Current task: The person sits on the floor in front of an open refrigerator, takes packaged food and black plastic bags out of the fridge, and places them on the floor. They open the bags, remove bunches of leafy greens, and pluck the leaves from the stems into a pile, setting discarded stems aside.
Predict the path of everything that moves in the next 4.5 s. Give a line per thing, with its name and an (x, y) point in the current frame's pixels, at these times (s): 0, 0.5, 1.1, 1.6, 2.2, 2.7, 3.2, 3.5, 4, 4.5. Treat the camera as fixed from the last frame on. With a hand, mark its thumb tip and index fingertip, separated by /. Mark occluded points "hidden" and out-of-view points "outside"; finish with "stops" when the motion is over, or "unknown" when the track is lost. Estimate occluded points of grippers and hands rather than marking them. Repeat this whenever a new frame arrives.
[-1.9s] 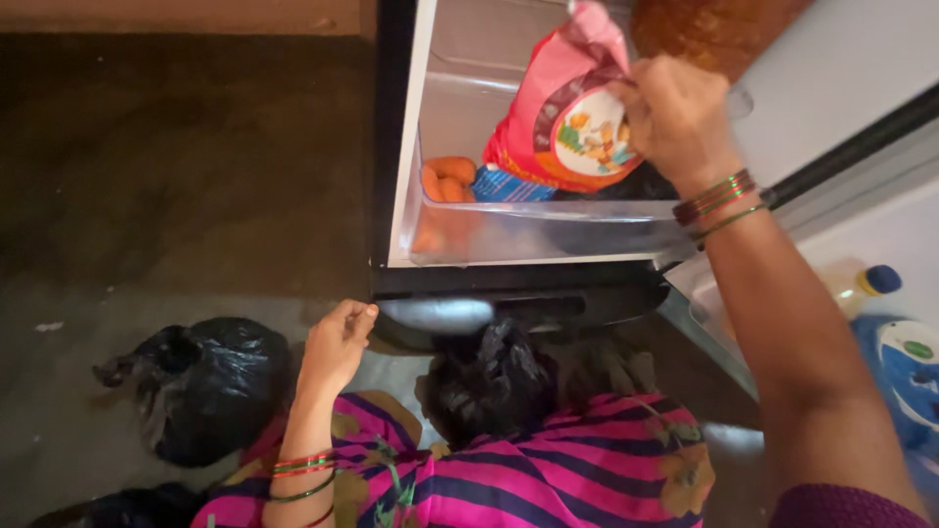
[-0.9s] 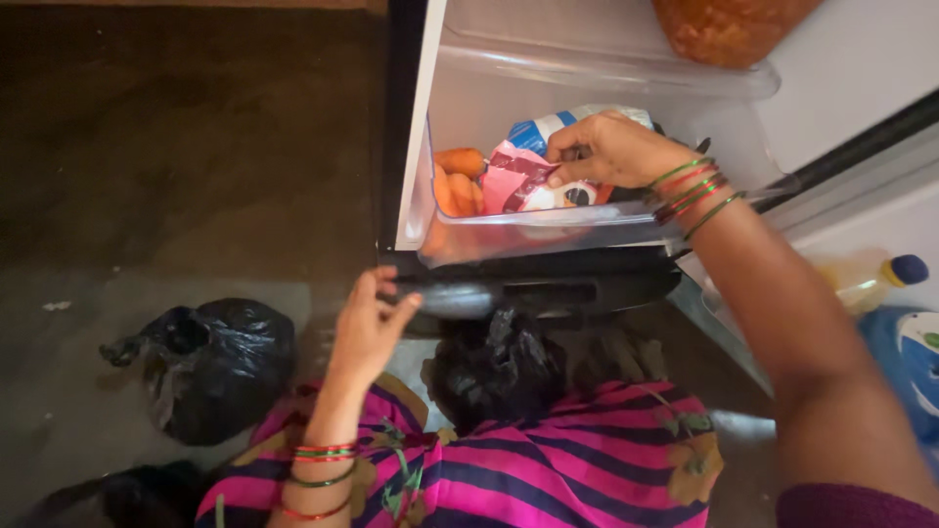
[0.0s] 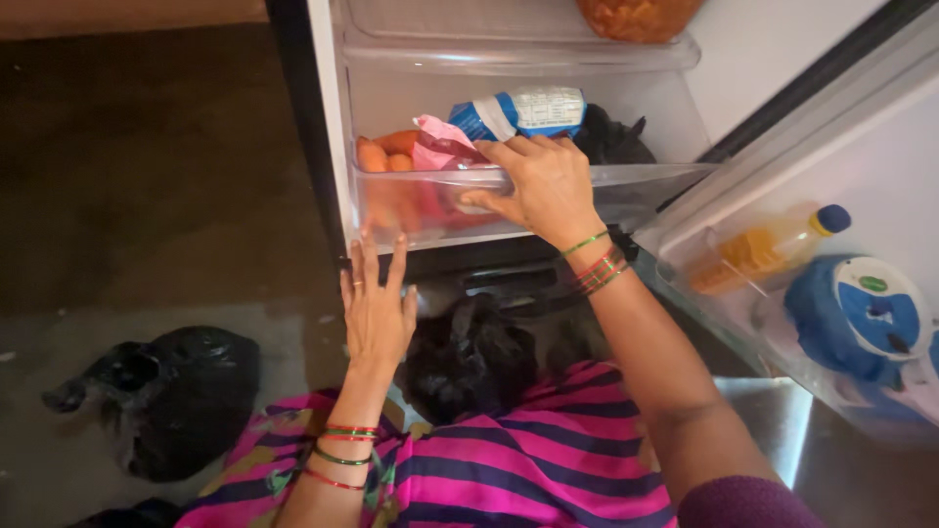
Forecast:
clear plastic fridge drawer: (514, 198) (512, 186) (543, 214) stops
small black plastic bag: (469, 359) (469, 359) (469, 359) (496, 367) (487, 372) (490, 365) (488, 366) (491, 357) (489, 358) (484, 366)
left hand: (413, 289)/(400, 234) (404, 304)/(386, 246) (421, 325)/(417, 305) (481, 364)/(471, 321) (476, 349)/(462, 341) (477, 347)/(464, 334) (475, 352)/(465, 341) (473, 349)/(464, 332) (482, 387)/(484, 372) (477, 393)/(478, 391)
right hand: (463, 199)/(481, 145) (454, 177)/(470, 94) (519, 313)/(516, 304) (482, 442)/(466, 434) (510, 354)/(512, 372) (508, 384)/(483, 371) (504, 375)/(485, 359) (508, 355)/(502, 347) (500, 387)/(498, 379) (509, 389)/(484, 391)

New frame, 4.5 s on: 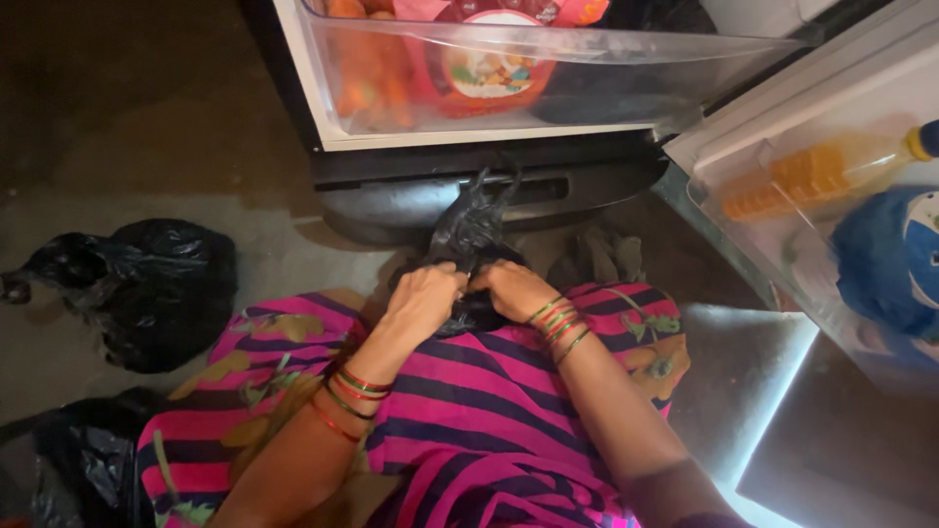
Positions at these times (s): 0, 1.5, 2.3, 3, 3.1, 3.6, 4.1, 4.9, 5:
small black plastic bag: (467, 267) (474, 268) (473, 247) (474, 302) (466, 312) (434, 410) (434, 410) (454, 271) (478, 281)
left hand: (458, 293)/(459, 291) (455, 288)/(459, 285) (453, 247)/(429, 193) (469, 279)/(480, 262) (449, 260)/(454, 236) (347, 210)/(344, 192) (383, 233)/(354, 201) (452, 260)/(451, 243) (479, 259)/(477, 248)
right hand: (493, 291)/(466, 290) (483, 276)/(483, 268) (459, 269)/(460, 266) (466, 262)/(467, 258) (460, 261)/(455, 256) (486, 339)/(473, 333) (475, 267)/(474, 217) (481, 245)/(482, 241) (501, 260)/(500, 251)

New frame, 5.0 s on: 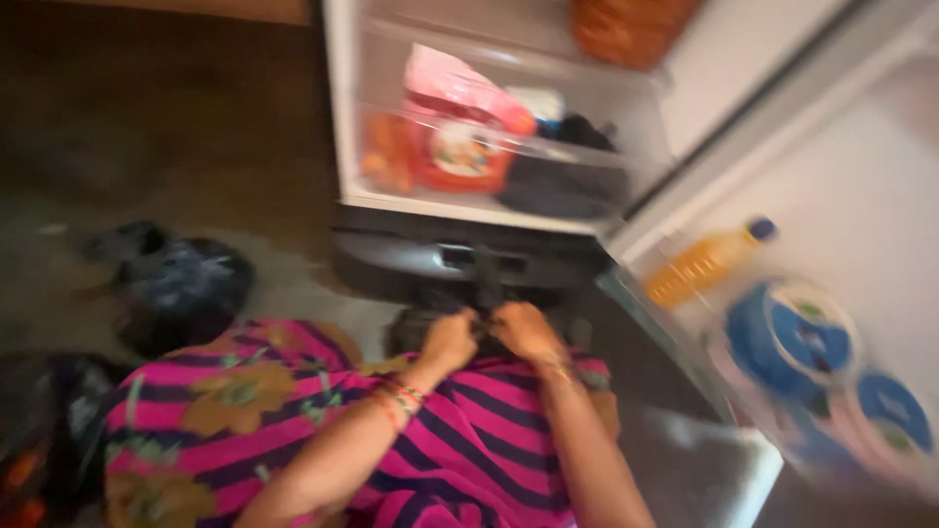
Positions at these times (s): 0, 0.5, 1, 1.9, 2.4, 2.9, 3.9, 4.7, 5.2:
small black plastic bag: (469, 323) (536, 334) (477, 312) stops
knotted black plastic bag: (179, 290) (179, 290) (165, 268) (370, 311) (384, 315) (406, 315) (400, 265) (388, 298) (371, 297)
left hand: (475, 330)/(474, 322) (445, 308)/(450, 298) (155, 225)/(87, 242) (347, 248)/(354, 228) (371, 257)/(356, 228) (101, 320)/(47, 305) (290, 279)/(280, 256) (360, 371)/(352, 362) (364, 373)/(354, 366)
right hand: (493, 331)/(493, 324) (607, 331)/(614, 327) (520, 281)/(535, 262) (372, 327)/(390, 258) (440, 305)/(430, 281) (420, 308)/(429, 292) (423, 211)/(418, 205) (378, 284)/(392, 246) (367, 283)/(360, 261)

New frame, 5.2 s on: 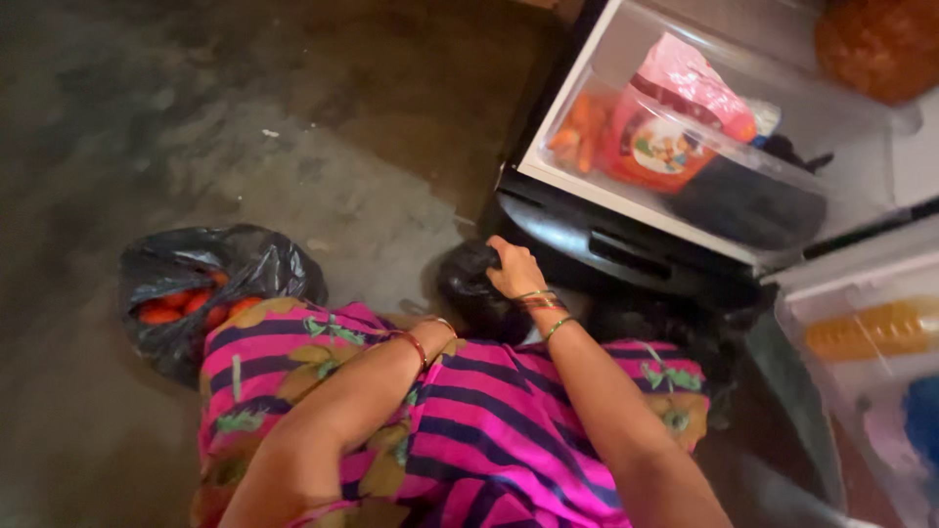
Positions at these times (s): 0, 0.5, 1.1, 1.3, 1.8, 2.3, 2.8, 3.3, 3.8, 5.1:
knotted black plastic bag: (481, 286) (401, 273) (406, 252) (406, 252) (406, 252) (415, 268) (412, 262) (400, 255) (387, 252) (419, 232)
black bag of tomatoes: (205, 290) (205, 290) (205, 290) (128, 283) (106, 192) (211, 170) stops
left hand: (467, 359)/(455, 349) (325, 280)/(298, 248) (88, 326)/(139, 297) (119, 310)/(176, 290) (141, 236)/(197, 234) (106, 219)/(47, 233) (354, 222)/(353, 235) (340, 236)/(340, 247) (350, 303)/(338, 292) (363, 206)/(360, 205)
right hand: (491, 271)/(490, 247) (446, 254)/(452, 222) (305, 298)/(319, 257) (275, 307)/(290, 243) (261, 261)/(287, 206) (384, 294)/(371, 228) (450, 238)/(449, 216) (462, 246)/(461, 229) (421, 222)/(425, 209) (476, 182)/(474, 184)

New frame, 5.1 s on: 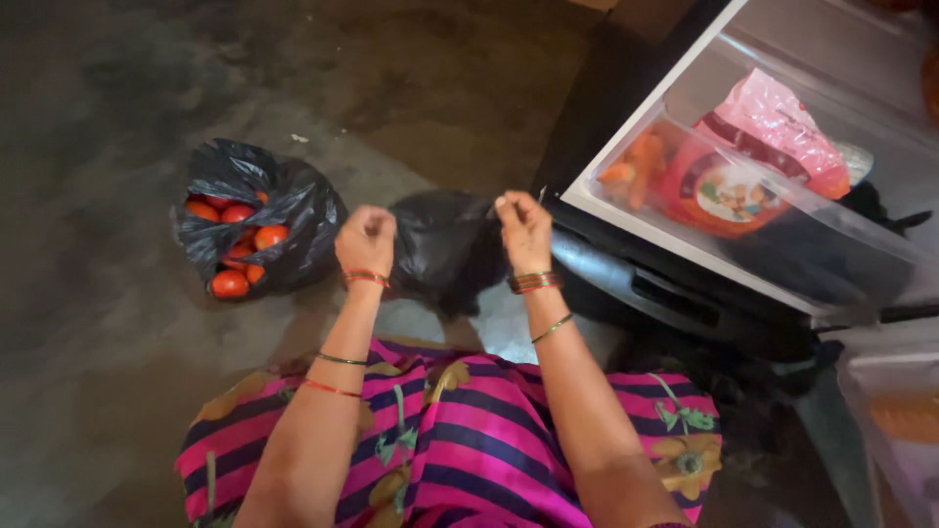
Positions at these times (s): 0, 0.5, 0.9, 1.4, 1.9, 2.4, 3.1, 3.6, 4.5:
knotted black plastic bag: (443, 245) (430, 232) (434, 228) (420, 208) (424, 150) (413, 162) (364, 172) (402, 207) (446, 233)
left hand: (388, 221)/(386, 220) (357, 187)/(355, 187) (346, 177)/(343, 175) (344, 128)/(337, 126) (342, 98)/(338, 105) (328, 98)/(320, 99) (275, 42)/(277, 54) (311, 120)/(257, 64) (442, 184)/(435, 178)
right hand: (500, 202)/(499, 204) (515, 184)/(513, 182) (524, 178)/(519, 175) (523, 175)/(517, 172) (515, 188)/(530, 157) (459, 206)/(512, 126) (458, 240)/(457, 206) (468, 210)/(460, 201) (467, 253)/(458, 249)

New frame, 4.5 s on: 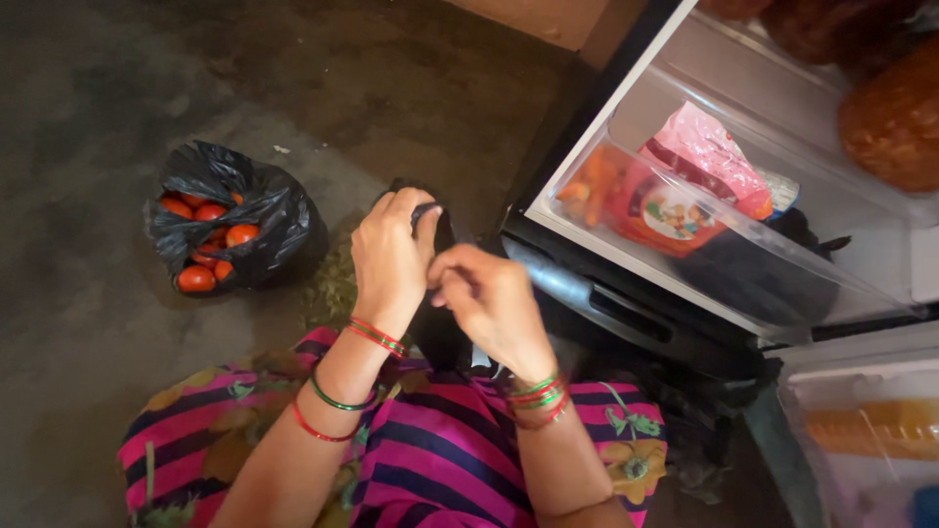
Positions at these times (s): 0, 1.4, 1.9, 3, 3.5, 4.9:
knotted black plastic bag: (433, 257) (417, 259) (433, 255) (437, 271) (434, 269) (421, 240)
left hand: (432, 209)/(425, 202) (319, 235)/(314, 244) (434, 294)/(406, 233) (358, 230)/(384, 249) (318, 238)/(327, 249) (316, 281)/(292, 249)
right hand: (454, 275)/(446, 271) (512, 228)/(510, 213) (470, 232)/(472, 204) (466, 255)/(466, 242) (511, 229)/(519, 224) (566, 241)/(582, 210)

